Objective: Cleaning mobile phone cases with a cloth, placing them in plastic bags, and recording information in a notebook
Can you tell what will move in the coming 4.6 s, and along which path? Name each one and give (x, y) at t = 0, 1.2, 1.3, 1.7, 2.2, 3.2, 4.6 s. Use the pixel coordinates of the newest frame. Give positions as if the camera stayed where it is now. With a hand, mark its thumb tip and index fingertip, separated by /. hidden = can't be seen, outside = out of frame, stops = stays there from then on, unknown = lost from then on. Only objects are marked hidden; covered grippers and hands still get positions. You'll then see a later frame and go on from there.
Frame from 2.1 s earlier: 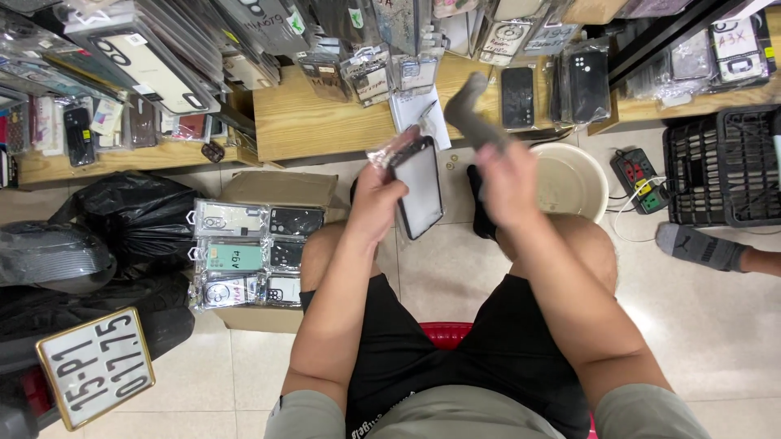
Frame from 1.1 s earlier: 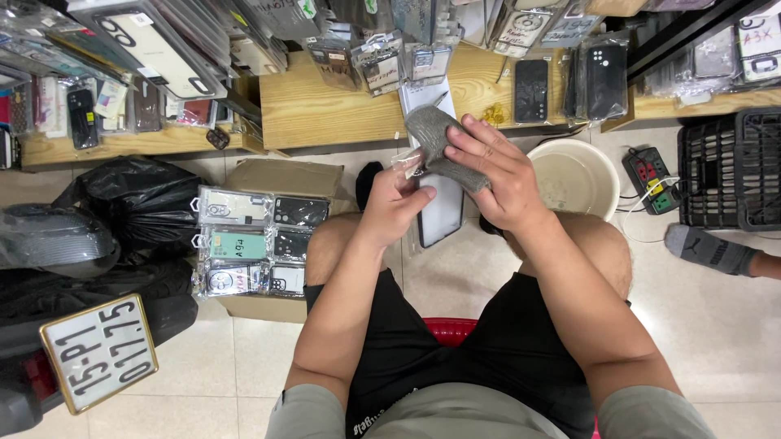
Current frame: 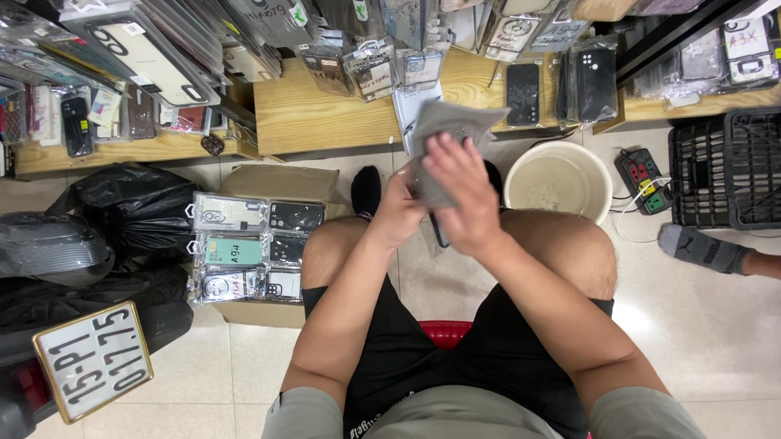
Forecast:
translucent black-edged A15 phone case in plastic bag: (437, 219) (432, 221) (441, 214) (428, 201) (403, 188) (421, 222) (413, 246)
grey cleaning cloth: (451, 140) (441, 142) (446, 137) (464, 136) (492, 136) (424, 149) (409, 177)
left hand: (443, 198)/(446, 154) (429, 197)/(441, 160) (432, 206)/(442, 148) (415, 194)/(426, 134) (389, 185)/(390, 125) (414, 197)/(429, 147) (417, 203)/(425, 152)
right hand: (435, 190)/(423, 159) (433, 176)/(427, 140) (451, 148)/(447, 118) (484, 119)/(468, 123) (517, 122)/(510, 120) (436, 183)/(413, 154) (404, 223)/(380, 189)

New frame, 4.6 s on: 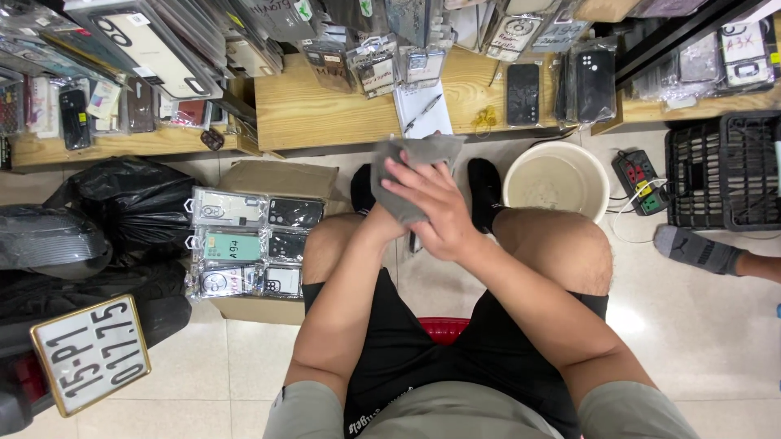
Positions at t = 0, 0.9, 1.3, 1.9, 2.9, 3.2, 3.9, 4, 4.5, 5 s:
translucent black-edged A15 phone case in plastic bag: (414, 240) (430, 206) (417, 193) (421, 214) (428, 176) (418, 170) (411, 227) (405, 111) (352, 127) (373, 140)
grey cleaning cloth: (412, 171) (458, 142) (484, 115) (415, 145) (480, 145) (450, 156) (423, 137) (413, 147) (386, 190) (468, 151)
left hand: (418, 198)/(428, 146) (427, 200)/(438, 143) (413, 187)/(422, 125) (417, 195)/(417, 162) (411, 152)/(360, 109) (423, 156)/(409, 117) (370, 153)/(404, 135) (354, 147)/(389, 129) (332, 135)/(345, 109) (364, 137)/(350, 103)
right hand: (406, 216)/(383, 182) (464, 133)/(456, 156) (476, 142)/(465, 148) (432, 183)/(419, 160) (444, 150)/(457, 151) (457, 153)/(451, 178) (402, 206)/(384, 153) (396, 224)/(374, 172) (391, 253)/(363, 222) (497, 141)/(486, 143)

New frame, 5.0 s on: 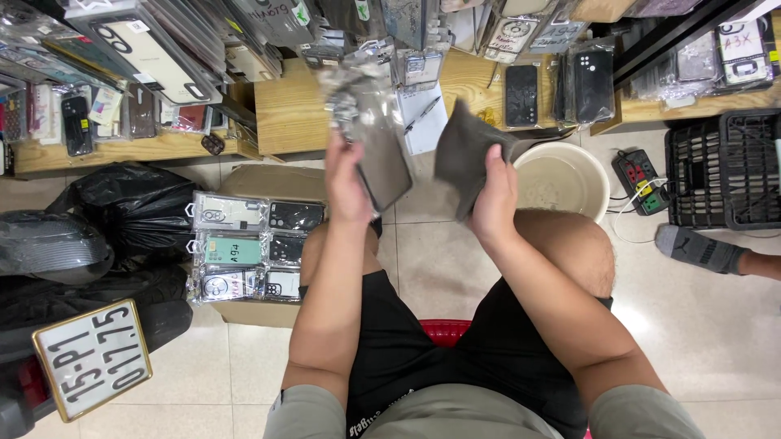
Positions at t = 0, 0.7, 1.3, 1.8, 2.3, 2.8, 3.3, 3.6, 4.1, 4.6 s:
translucent black-edged A15 phone case in plastic bag: (372, 144) (370, 124) (381, 121) (396, 132) (364, 120) (388, 134) (405, 226) (435, 213) (434, 194) (429, 215)
grey cleaning cloth: (467, 154) (393, 171) (462, 158) (480, 136) (440, 177) (451, 160) (426, 157) (447, 137) (500, 113) (433, 142)
left hand: (363, 141)/(349, 107) (349, 146)/(363, 132) (401, 148)/(393, 134) (424, 158)/(422, 146) (392, 148)/(395, 149) (363, 136)/(374, 134) (370, 152)/(425, 136) (409, 182)/(467, 183) (421, 187)/(431, 135) (416, 189)/(409, 142)
right hand: (496, 143)/(485, 145) (386, 231)/(365, 202) (488, 134)/(465, 126) (500, 123)/(482, 137) (460, 158)/(441, 162) (439, 183)/(445, 167) (398, 232)/(383, 188) (444, 171)/(443, 122) (486, 135)/(477, 123) (435, 179)/(426, 150)

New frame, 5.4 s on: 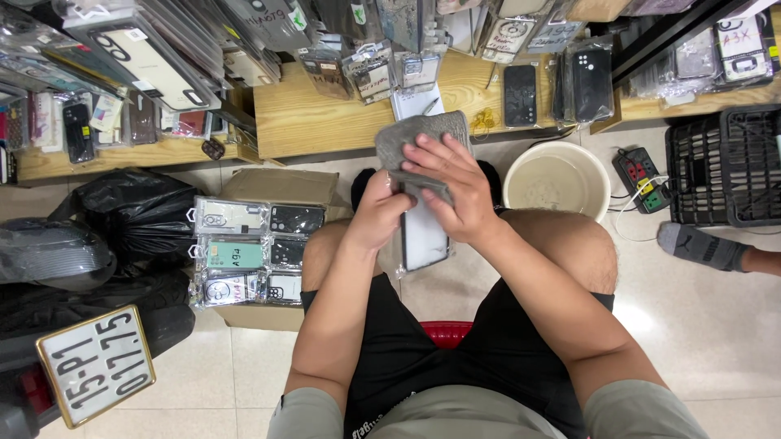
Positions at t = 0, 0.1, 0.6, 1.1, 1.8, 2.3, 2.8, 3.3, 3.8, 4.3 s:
translucent black-edged A15 phone case in plastic bag: (423, 226) (420, 218) (415, 196) (413, 178) (388, 199) (407, 247) (321, 147) (334, 155) (365, 159) (371, 161)
grey cleaning cloth: (419, 149) (421, 147) (457, 175) (444, 165) (519, 127) (420, 158) (405, 212) (514, 168) (517, 134) (470, 78)
left hand: (413, 202)/(424, 170) (414, 202)/(424, 157) (407, 189)/(406, 125) (407, 153)/(402, 123) (354, 202)/(415, 142) (361, 156)/(408, 138) (285, 144)/(292, 132) (308, 156)/(317, 137) (340, 155)/(340, 135) (349, 159)/(349, 145)
right hand: (421, 188)/(403, 163) (441, 183)/(418, 162) (459, 143)/(444, 162) (451, 146)/(444, 155) (572, 120)/(531, 99) (386, 220)/(375, 174) (405, 232)/(388, 212) (532, 146)/(534, 160) (529, 104)/(531, 107) (480, 61)/(484, 54)

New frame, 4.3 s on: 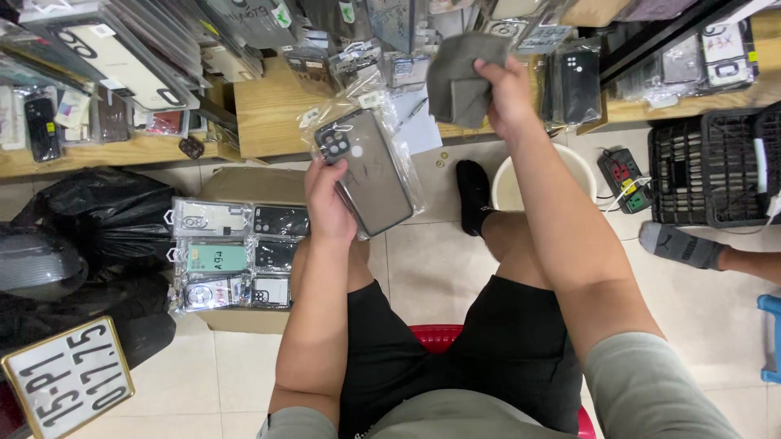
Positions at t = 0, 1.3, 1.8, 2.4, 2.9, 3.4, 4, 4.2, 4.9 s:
translucent black-edged A15 phone case in plastic bag: (365, 168) (369, 180) (370, 179) (370, 215) (331, 308) (330, 347) (325, 357) stops
white lined notebook: (415, 123) (415, 123) (410, 112) (421, 163) (450, 347) outside outside outside outside
black and clear ballpoint pen: (412, 112) (419, 115) (432, 130) (446, 152) (518, 327) (515, 425) outside outside outside
left hand: (342, 166)/(341, 151) (355, 150)/(348, 145) (359, 149)/(355, 144) (360, 199)/(351, 186) (308, 310)/(290, 298) (351, 390)/(300, 324) (431, 415)/(419, 370) outside/(431, 394) outside/(396, 404)
right hand: (476, 63)/(480, 56) (408, 133)/(405, 128) (418, 138)/(436, 136) (428, 169)/(439, 161) (463, 296)/(475, 274) (452, 373)/(472, 346) outside/(594, 435) outside outside/(510, 438)

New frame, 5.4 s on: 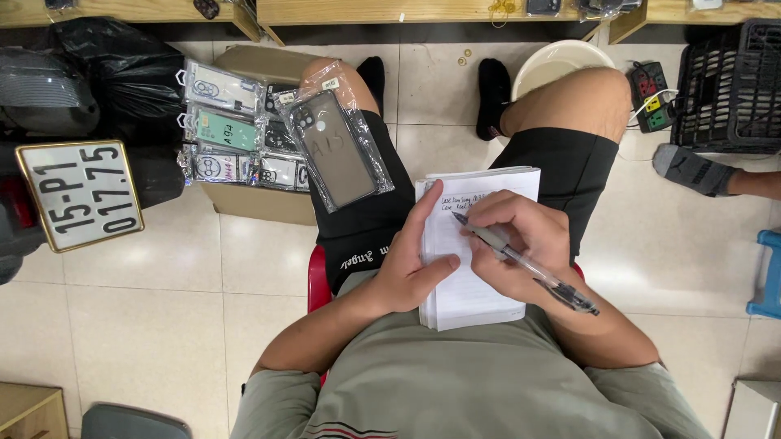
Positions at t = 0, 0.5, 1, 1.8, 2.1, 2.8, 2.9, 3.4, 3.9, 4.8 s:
right hand: (471, 234)/(472, 224) (463, 227)/(466, 238) (464, 223)/(467, 235) (465, 226)/(470, 241) (469, 221)/(471, 234) (481, 219)/(484, 232) (480, 223)/(483, 236) (483, 219)/(487, 236) (490, 219)/(490, 235) (490, 216)/(491, 233)

